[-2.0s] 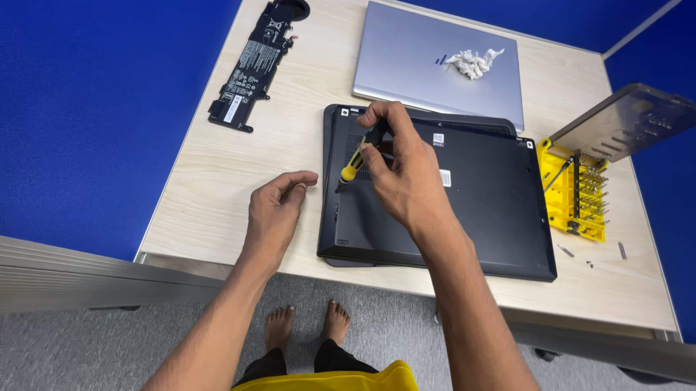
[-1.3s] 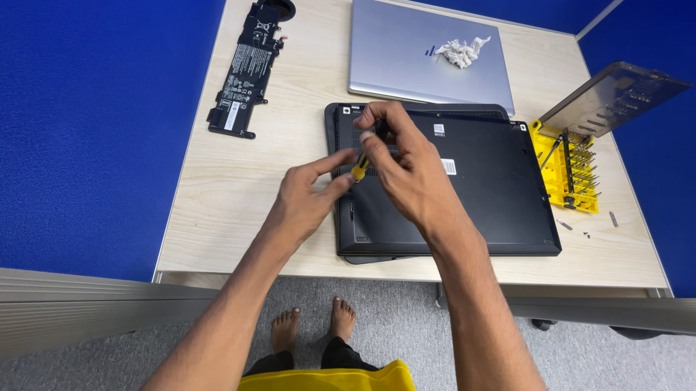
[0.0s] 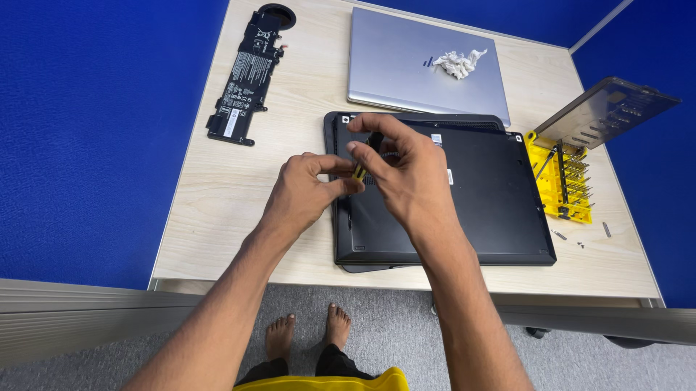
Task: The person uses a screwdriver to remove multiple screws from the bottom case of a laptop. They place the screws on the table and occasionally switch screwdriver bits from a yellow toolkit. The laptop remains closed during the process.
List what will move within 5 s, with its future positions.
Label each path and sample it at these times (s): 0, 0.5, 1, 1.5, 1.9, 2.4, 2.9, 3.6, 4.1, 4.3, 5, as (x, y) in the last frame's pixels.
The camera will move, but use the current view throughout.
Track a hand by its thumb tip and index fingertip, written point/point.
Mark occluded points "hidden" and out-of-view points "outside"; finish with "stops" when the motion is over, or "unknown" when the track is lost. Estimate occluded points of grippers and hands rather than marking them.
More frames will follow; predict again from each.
yellow and black screwdriver: (365, 161) (361, 165) (473, 169) (612, 228) outside outside outside (634, 189) (488, 157) (442, 158) (381, 173)
small metal screwdriver bit: hidden hidden hidden hidden (563, 224) (559, 248) stops
small metal screwdriver bit: (560, 235) (560, 235) (560, 235) (560, 235) (560, 235) (560, 235) (570, 234) (558, 184) (434, 176) (389, 179) (350, 203)
left hand: (360, 187)/(356, 178) (357, 183)/(361, 170) (413, 185)/(415, 178) (534, 220)/(529, 220) (553, 223)/(549, 223) (551, 247)/(547, 240) (563, 230)/(561, 231) (550, 184)/(547, 183) (424, 176)/(425, 170) (366, 176)/(369, 166) (328, 203)/(334, 196)
right hand: (351, 150)/(350, 130) (368, 156)/(352, 138) (500, 167)/(515, 140) (651, 235)/(675, 212) outside outside outside (670, 195)/(693, 171) (518, 155)/(536, 123) (465, 149)/(477, 118) (393, 160)/(388, 129)

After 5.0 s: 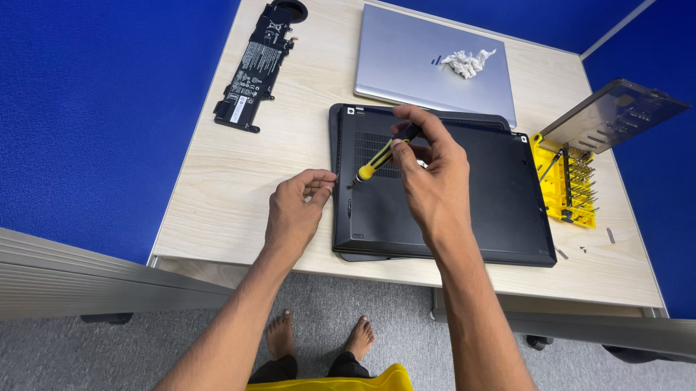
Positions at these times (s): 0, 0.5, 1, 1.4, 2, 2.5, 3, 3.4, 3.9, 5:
yellow and black screwdriver: (383, 156) (373, 156) (367, 149) (363, 141) (364, 145) (369, 145) (369, 146) (370, 146) (366, 143) (364, 143)
left hand: (329, 190)/(335, 184) (343, 165)/(356, 146) (357, 173)/(361, 157) (359, 176)/(353, 155) (346, 186)/(350, 176) (341, 178)/(356, 161) (347, 172)/(359, 158) (355, 171)/(358, 161) (358, 168)/(362, 154) (354, 171)/(354, 159)
right hand: (396, 143)/(392, 112) (376, 137)/(368, 116) (372, 139)/(379, 114) (355, 140)/(371, 125) (355, 149)/(375, 111) (369, 143)/(382, 112) (375, 145)/(384, 112) (366, 130)/(387, 112) (369, 137)/(376, 110) (368, 132)/(369, 112)

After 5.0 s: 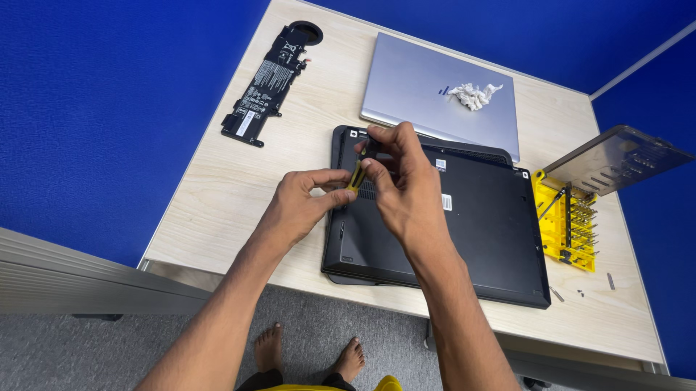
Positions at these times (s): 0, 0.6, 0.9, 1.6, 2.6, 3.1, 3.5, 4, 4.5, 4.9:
left hand: (350, 196)/(351, 184) (325, 181)/(341, 173) (337, 195)/(350, 179) (357, 205)/(356, 184) (353, 196)/(355, 180) (360, 203)/(354, 184) (349, 191)/(353, 178) (355, 201)/(351, 185) (359, 203)/(353, 184) (354, 198)/(352, 184)
right hand: (365, 162)/(367, 143) (359, 161)/(376, 153) (365, 168)/(369, 147) (370, 165)/(378, 159) (356, 167)/(357, 151) (361, 164)/(371, 154) (357, 158)/(377, 151) (357, 165)/(371, 153) (356, 157)/(379, 150) (354, 162)/(369, 144)

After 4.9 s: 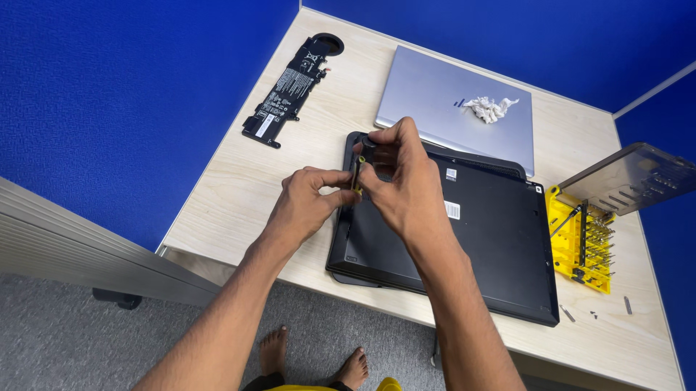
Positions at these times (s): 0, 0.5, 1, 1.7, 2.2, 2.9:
yellow and black screwdriver: (359, 172) (367, 173) (369, 170) (408, 204) (411, 214) (428, 155)
small metal screwdriver bit: hidden hidden hidden (407, 264) (371, 254) (372, 173)
left hand: (359, 198)/(358, 184) (357, 208)/(359, 194) (344, 213)/(349, 196) (338, 206)/(342, 187) (339, 207)/(332, 187) (340, 209)/(340, 192)
right hand: (360, 161)/(375, 143) (372, 172)/(384, 149) (378, 163)/(391, 139) (410, 161)/(406, 152) (421, 165)/(409, 168) (413, 155)/(403, 157)

